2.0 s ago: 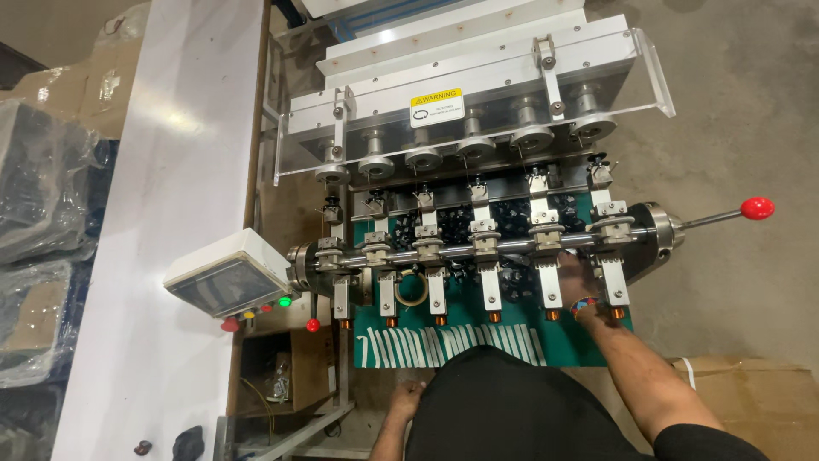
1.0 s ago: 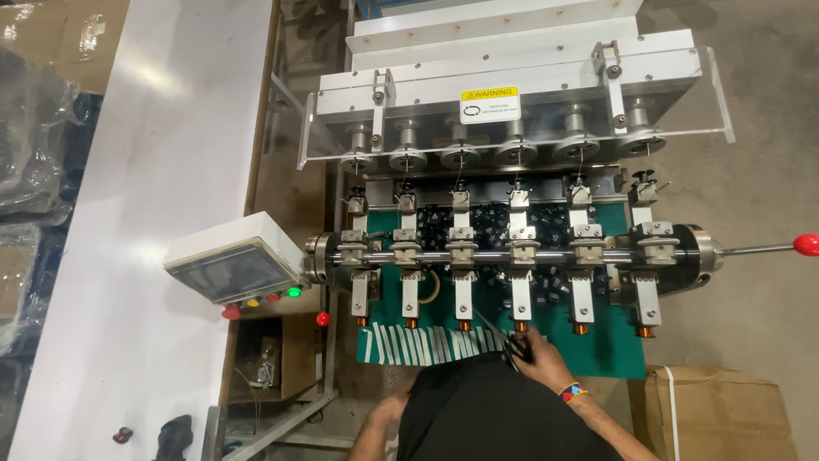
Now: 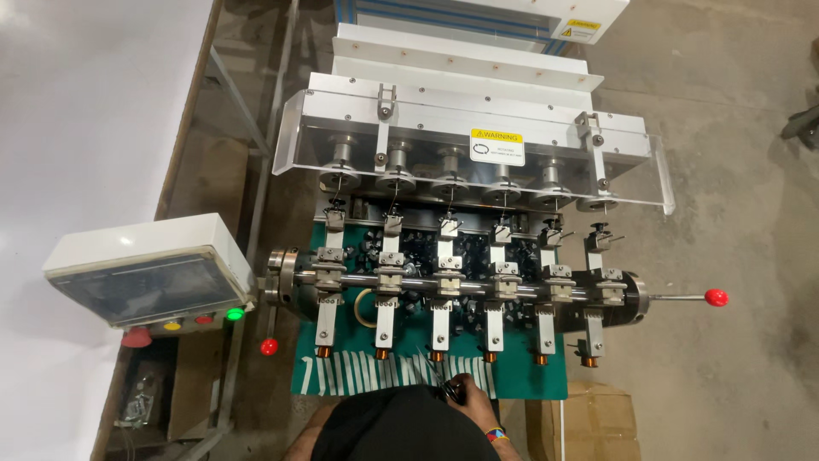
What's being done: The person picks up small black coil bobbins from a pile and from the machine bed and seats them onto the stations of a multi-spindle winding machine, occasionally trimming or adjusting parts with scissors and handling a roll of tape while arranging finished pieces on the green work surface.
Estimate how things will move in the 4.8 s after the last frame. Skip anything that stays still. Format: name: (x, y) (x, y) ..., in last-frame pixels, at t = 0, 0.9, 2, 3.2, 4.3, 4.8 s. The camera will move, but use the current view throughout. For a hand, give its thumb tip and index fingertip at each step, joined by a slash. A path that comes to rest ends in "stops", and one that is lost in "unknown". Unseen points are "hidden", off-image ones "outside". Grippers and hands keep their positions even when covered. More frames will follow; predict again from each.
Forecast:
black-handled scissors: (450, 388) (459, 393) (458, 392) (595, 425) (653, 291) (679, 309)
left hand: (341, 433)/(339, 425) (340, 441)/(335, 440) (399, 406)/(398, 403) outside (589, 259)/(586, 253) (588, 270)/(587, 267)
right hand: (439, 391)/(448, 370) (450, 400)/(460, 384) (451, 398)/(461, 384) (604, 440)/(596, 418) (664, 301)/(653, 280) (695, 323)/(678, 297)

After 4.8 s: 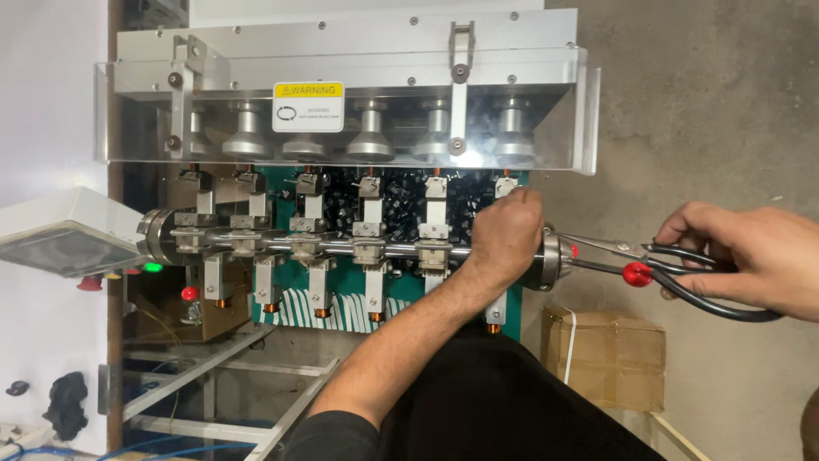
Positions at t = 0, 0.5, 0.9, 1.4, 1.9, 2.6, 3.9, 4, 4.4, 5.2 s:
black-handled scissors: (665, 262) (501, 240) (516, 267) (516, 274) (411, 246) (443, 280) (369, 308) (350, 312) (374, 313) (372, 330)
left hand: (534, 211)/(532, 207) (434, 200)/(420, 206) (439, 203)/(432, 194) (438, 210)/(428, 206) (364, 192)/(357, 191) (368, 198)/(364, 197) (305, 196)/(302, 193) (301, 188)/(298, 187) (357, 211)/(351, 202) (325, 200)/(321, 192)
right hand: (680, 283)/(672, 245) (506, 266)/(510, 214) (526, 287)/(523, 245) (525, 301)/(524, 247) (423, 266)/(422, 224) (447, 307)/(445, 255) (378, 331)/(372, 286) (364, 333)/(358, 291) (377, 336)/(378, 293) (373, 349)/(377, 307)

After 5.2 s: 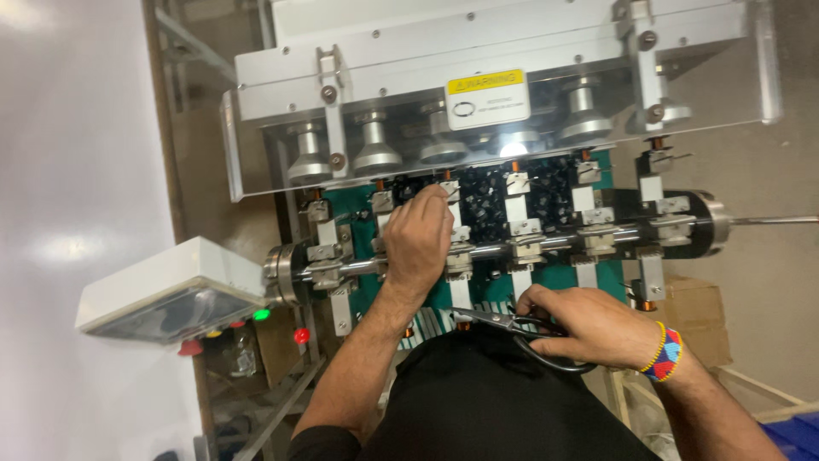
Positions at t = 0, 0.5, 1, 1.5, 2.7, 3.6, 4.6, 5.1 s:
black-handled scissors: (525, 329) (527, 333) (512, 330) (512, 333) (440, 238) (475, 292) (432, 311) (543, 322)
left hand: (447, 206)/(444, 199) (443, 215)/(440, 210) (417, 194)/(411, 191) (454, 211)/(447, 211) (380, 208)/(373, 211) (418, 204)/(412, 199) (322, 222)/(319, 221) (352, 212)/(347, 208)
right hand: (534, 348)/(520, 305) (537, 352)/(525, 311) (528, 354)/(521, 316) (528, 356)/(522, 320) (452, 268)/(449, 213) (491, 313)/(482, 269) (443, 328)/(433, 293) (537, 326)/(537, 313)

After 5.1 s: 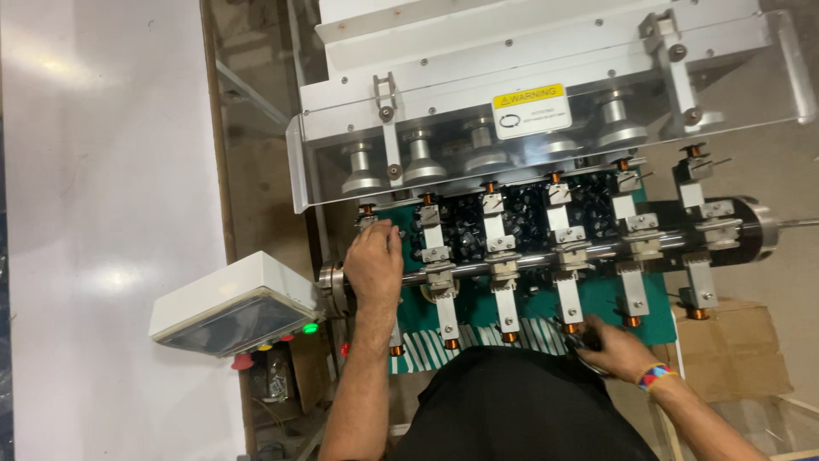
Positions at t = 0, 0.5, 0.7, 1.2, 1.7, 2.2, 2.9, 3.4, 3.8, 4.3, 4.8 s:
copper-wound black bobbin: (699, 312) (699, 312) (699, 312) (699, 312) hidden hidden (698, 305) (707, 309) (638, 419) (571, 433) (598, 453)
left hand: (394, 229)/(389, 226) (573, 274)/(564, 259) (622, 236)/(618, 217) (590, 157)/(576, 162) (695, 270)/(700, 244) (650, 279)/(638, 257) (570, 292)/(566, 304) (587, 325)/(580, 333) (562, 379)/(572, 359) (525, 394)/(529, 367) (528, 386)/(530, 364)
right hand: (577, 345)/(576, 332) (596, 248)/(597, 229) (586, 289)/(587, 270) (646, 344)/(645, 337) (649, 331)/(645, 323) (650, 336)/(647, 328) (622, 277)/(599, 274) (630, 264)/(609, 278) (568, 346)/(565, 373) (538, 366)/(535, 381) (559, 380)/(554, 377)

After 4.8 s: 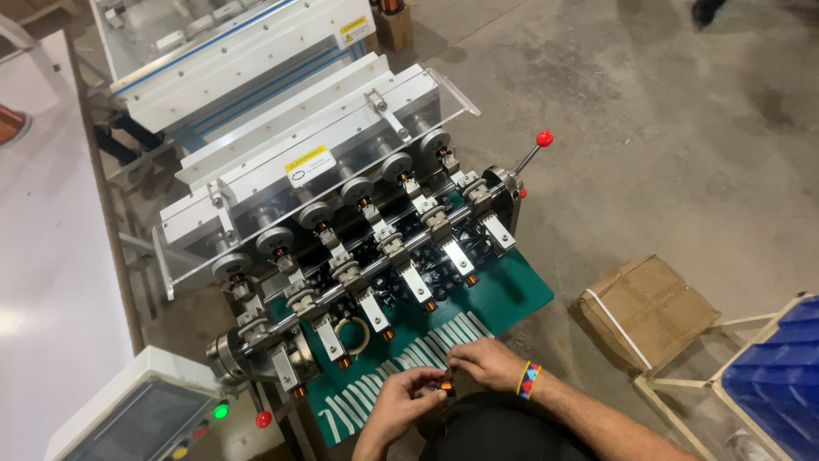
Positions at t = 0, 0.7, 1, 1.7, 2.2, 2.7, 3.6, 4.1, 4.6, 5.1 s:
copper-wound black bobbin: (447, 383) (434, 361) (443, 382) (439, 361) (433, 396) (421, 391) (500, 325) (492, 290) stops
copper-wound black bobbin: (472, 278) (472, 278) (472, 278) (472, 278) (472, 278) (472, 278) (472, 278) (472, 278) (463, 287) (412, 370)
white tape strip: (481, 325) (481, 325) (470, 328) (438, 352) (421, 394) (412, 387) hidden hidden hidden hidden
left hand: (438, 389)/(439, 371) (439, 369)/(425, 359) (452, 390)/(435, 378) (442, 377)/(432, 353) (424, 397)/(434, 384) (429, 410)/(402, 360) (471, 317)/(462, 291) (438, 322)/(433, 326) (461, 334)/(458, 325) (432, 385)/(425, 358)
right hand: (451, 366)/(451, 367) (475, 337)/(471, 325) (459, 325)/(455, 322) (455, 369)/(451, 354) (447, 387)/(440, 380) (436, 380)/(431, 370) (500, 328)/(499, 327) (502, 314)/(494, 304) (462, 292)/(464, 309) (437, 352)/(455, 383)

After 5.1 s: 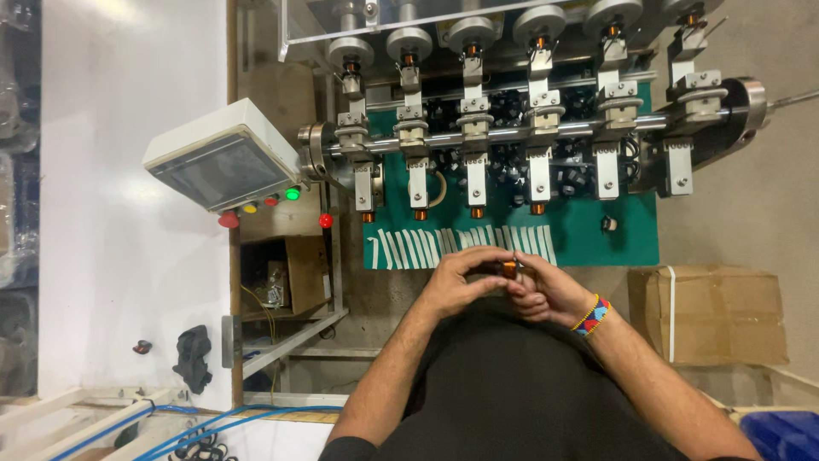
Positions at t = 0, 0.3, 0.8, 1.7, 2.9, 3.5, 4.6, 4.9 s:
copper-wound black bobbin: (511, 268) (474, 245) (504, 243) (519, 265) (485, 263) (523, 270) (592, 228) (592, 228)
copper-wound black bobbin: (539, 209) (539, 209) (539, 209) (539, 209) (539, 209) (539, 209) (533, 253) (509, 268)
white tape strip: (549, 243) (549, 243) (549, 243) (543, 247) (491, 262) (520, 270) hidden hidden
left hand: (501, 280)/(508, 254) (476, 256)/(481, 237) (502, 259)/(502, 233) (510, 280)/(500, 258) (475, 267)/(490, 258) (513, 275)/(510, 239) (511, 272)/(498, 243) (503, 279)/(510, 249)
right hand: (520, 253)/(522, 290) (502, 282)/(492, 293) (502, 276)/(501, 289) (534, 247)/(535, 246) (504, 265)/(501, 256) (524, 282)/(524, 265) (530, 245)/(525, 269) (516, 251)/(518, 283)

